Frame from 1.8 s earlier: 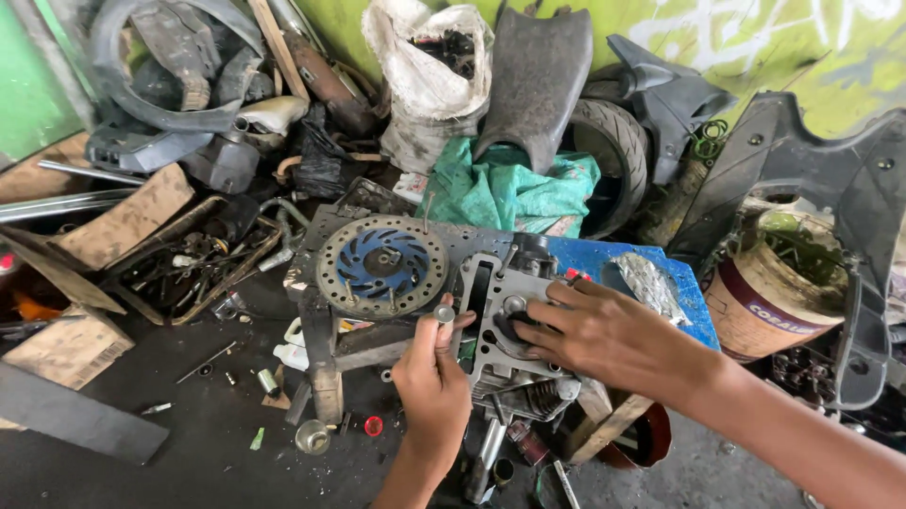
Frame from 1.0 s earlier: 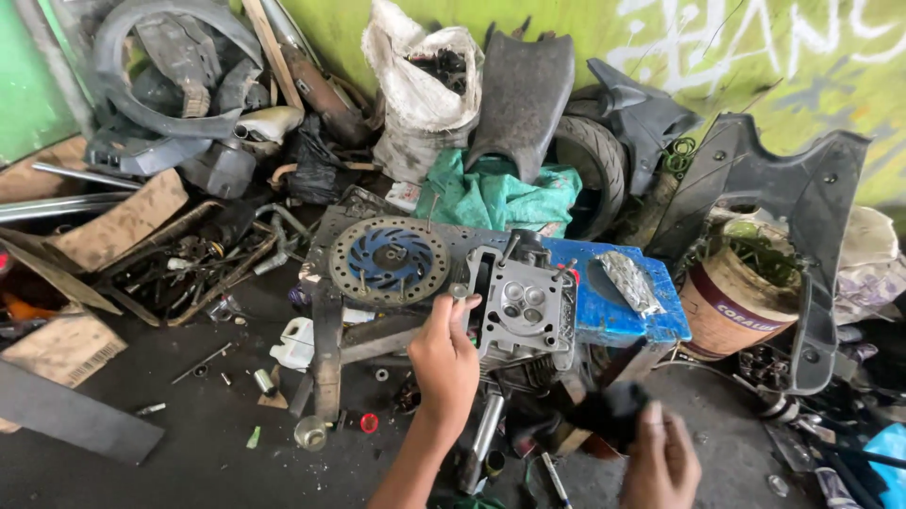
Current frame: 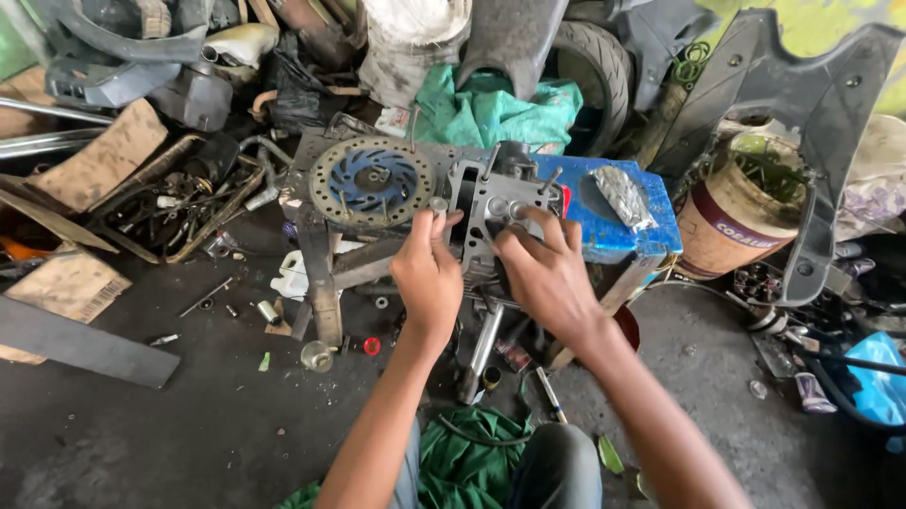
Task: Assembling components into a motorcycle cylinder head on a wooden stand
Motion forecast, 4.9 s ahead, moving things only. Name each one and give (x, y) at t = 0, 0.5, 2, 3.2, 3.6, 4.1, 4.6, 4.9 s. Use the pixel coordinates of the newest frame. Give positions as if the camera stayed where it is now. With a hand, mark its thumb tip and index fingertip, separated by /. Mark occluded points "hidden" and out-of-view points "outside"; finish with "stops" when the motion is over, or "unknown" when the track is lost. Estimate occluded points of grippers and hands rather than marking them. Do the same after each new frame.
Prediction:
small black rag: (504, 257) (500, 236) (501, 247) (529, 244) (513, 264) (506, 254) (509, 262) (512, 396)
steel engine valve, larger head: (437, 206) (445, 201) (448, 206) (449, 187) (444, 200) (447, 200) (451, 197) (451, 209)
left hand: (431, 217)/(448, 216) (441, 210)/(456, 213) (440, 217)/(454, 214) (439, 214)/(457, 203) (438, 219)/(453, 218) (445, 220)/(453, 221) stops
right hand: (498, 241)/(502, 244) (507, 239)/(492, 235) (494, 246)/(492, 212) (529, 203)/(538, 198) (502, 250)/(488, 234) (505, 253)/(483, 251) (514, 236)/(515, 230) (508, 397)/(509, 390)

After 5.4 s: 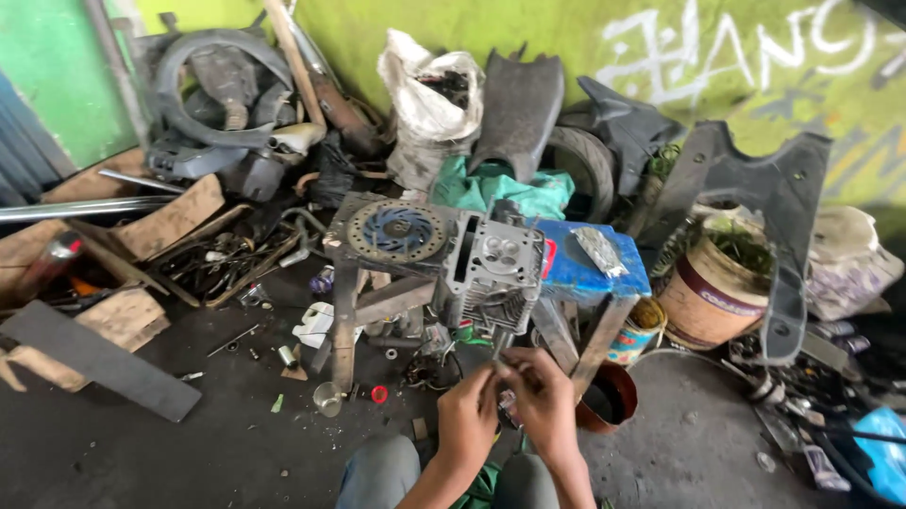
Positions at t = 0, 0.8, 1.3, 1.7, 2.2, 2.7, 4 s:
steel engine valve, larger head: (497, 363) (499, 239) (497, 243) stops
left hand: (494, 386)/(501, 369) (520, 339)/(499, 309) (519, 331)/(496, 302) (521, 327)/(497, 302) (505, 349)/(499, 319) (423, 260)/(442, 278) (424, 284)/(449, 277)
right hand: (500, 373)/(504, 356) (501, 236)/(504, 229) (492, 243)/(496, 226) (489, 244)/(495, 235) (489, 251)/(492, 264) (533, 268)/(546, 258) (533, 267)/(541, 259)

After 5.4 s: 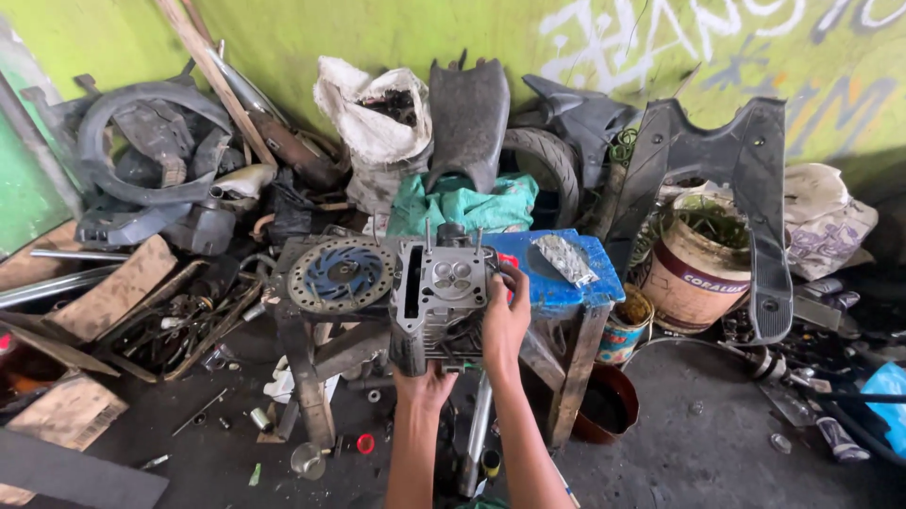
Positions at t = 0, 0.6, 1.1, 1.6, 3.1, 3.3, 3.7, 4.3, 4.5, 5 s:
grey motorcycle cylinder head: (443, 297) (444, 289) (442, 285) (444, 285) (448, 277) (449, 279) (443, 293) (440, 282) stops
small red packet: (507, 263) (525, 267) hidden hidden hidden hidden hidden hidden hidden hidden
left hand: (400, 337)/(424, 326) (400, 330)/(428, 318) (395, 330)/(417, 322) (366, 356)/(390, 346) (325, 385)/(354, 376) (325, 381)/(355, 373) (326, 375)/(356, 368) (334, 375)/(364, 369) (364, 349)/(392, 345) (390, 327)/(413, 325)
right hand: (495, 275)/(500, 262) (488, 282)/(502, 261) (490, 279)/(501, 262) (491, 281)/(504, 261) (501, 276)/(508, 256) (499, 275)/(507, 255) (498, 286)/(503, 265) (493, 277)/(498, 258) (479, 267)/(506, 243) (469, 276)/(499, 260)

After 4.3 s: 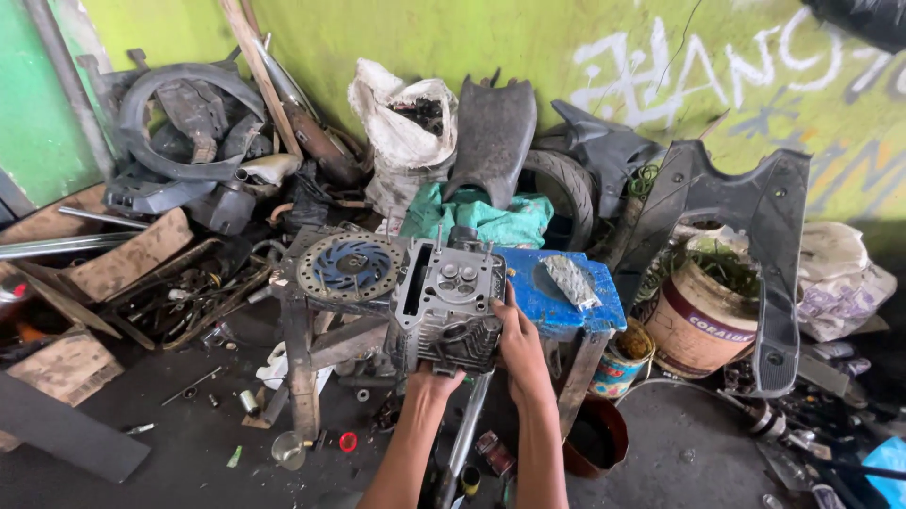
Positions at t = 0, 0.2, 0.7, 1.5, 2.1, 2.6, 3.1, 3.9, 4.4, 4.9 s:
grey motorcycle cylinder head: (447, 303) (449, 299) (454, 298) (466, 294) (454, 347) stops
small black rag: hidden hidden hidden hidden hidden outside outside (438, 500) (468, 500) outside
steel engine valve, larger head: (449, 271) (449, 271) (449, 271) hidden hidden hidden outside outside outside outside
steel engine valve, smaller head: (469, 274) (469, 274) (469, 274) hidden hidden hidden outside outside outside outside
left hand: (329, 382)/(359, 380) (362, 360)/(390, 359) (391, 341)/(414, 343) (447, 294)/(459, 274) (445, 279)/(442, 282) outside outside outside outside outside
right hand: (501, 305)/(508, 286) (488, 293)/(518, 272) (477, 301)/(508, 289) (468, 298)/(483, 277) (464, 296)/(474, 288) outside outside outside outside/(475, 494) (501, 508)/(481, 498)

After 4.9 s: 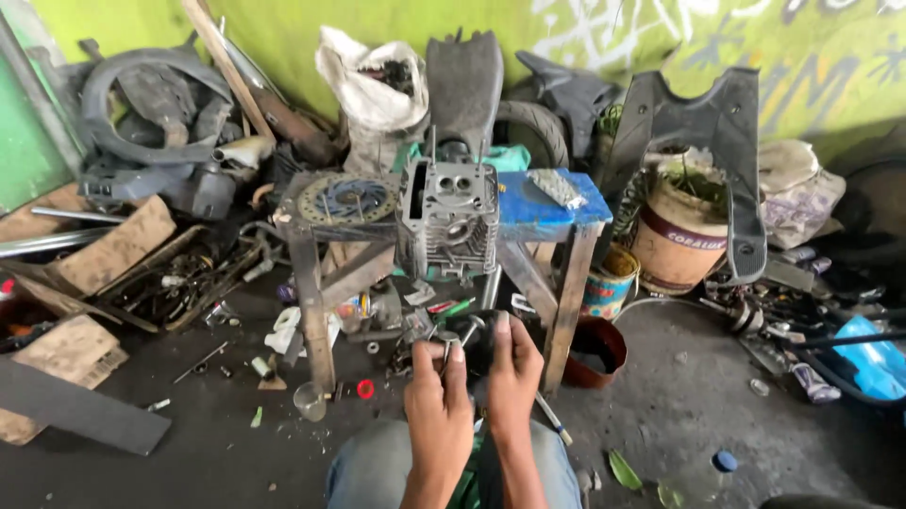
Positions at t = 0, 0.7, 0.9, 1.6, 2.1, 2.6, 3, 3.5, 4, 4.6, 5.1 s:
small black rag: (481, 339) (464, 332) (467, 324) (474, 331) (475, 335) (465, 338) (459, 334) (454, 332) (456, 335) (466, 338) (478, 340)
steel engine valve, larger head: (447, 344) (436, 355) (434, 354) (448, 362) (444, 362) (446, 358) (446, 356) (437, 352) (436, 349) (442, 356) (432, 354)
steel engine valve, smaller head: (470, 331) (461, 348) (462, 343) (470, 351) (465, 355) (467, 347) (463, 342) (454, 338) (456, 347) stops
left hand: (456, 358)/(453, 365) (448, 364)/(458, 364) (448, 360)/(459, 393) (467, 367)/(470, 375) (462, 369)/(463, 371) (459, 368)/(458, 372) (455, 366)/(460, 374) (446, 360)/(456, 386) (444, 358)/(450, 366) (456, 364)/(457, 370) (445, 366)/(457, 369)
right hand: (500, 327)/(483, 330) (481, 343)/(478, 324) (478, 344)/(480, 320) (486, 342)/(481, 326) (486, 344)/(480, 329) (489, 342)/(482, 330) (483, 338)/(472, 344) (472, 337)/(458, 328) (471, 339)/(465, 333) (478, 336)/(473, 341) (477, 337)/(479, 328)

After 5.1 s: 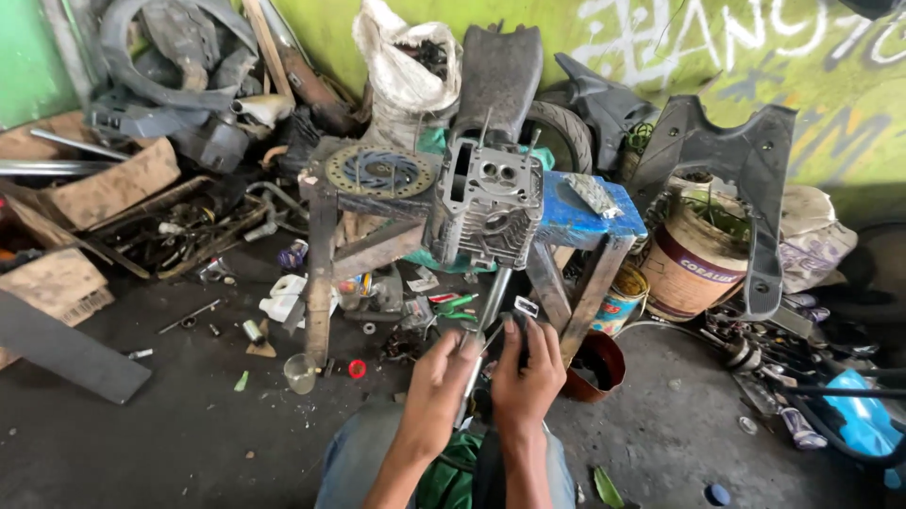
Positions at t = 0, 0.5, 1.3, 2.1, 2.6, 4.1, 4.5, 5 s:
small black rag: (515, 331) (496, 329) (506, 327) (491, 319) (482, 321) (477, 354) (470, 360) (460, 355)
steel engine valve, larger head: (464, 339) (460, 339) (468, 340) (457, 334) (456, 333) (447, 376) (428, 370) (410, 345)
steel engine valve, smaller head: (491, 336) (487, 336) (488, 330) (481, 333) (483, 326) (490, 316) (481, 311) (450, 324)
left hand: (478, 353)/(488, 359) (473, 349)/(480, 360) (476, 350)/(484, 365) (469, 347)/(477, 355) (465, 342)/(477, 367) (473, 378)/(445, 346) (479, 369)/(430, 324) (450, 334)/(455, 331)
right hand: (513, 327)/(515, 319) (506, 329)/(506, 320) (499, 325)/(499, 317) (501, 328)/(495, 310) (496, 337)/(489, 311) (490, 341)/(476, 351) (478, 350)/(470, 360) (454, 363)/(452, 352)

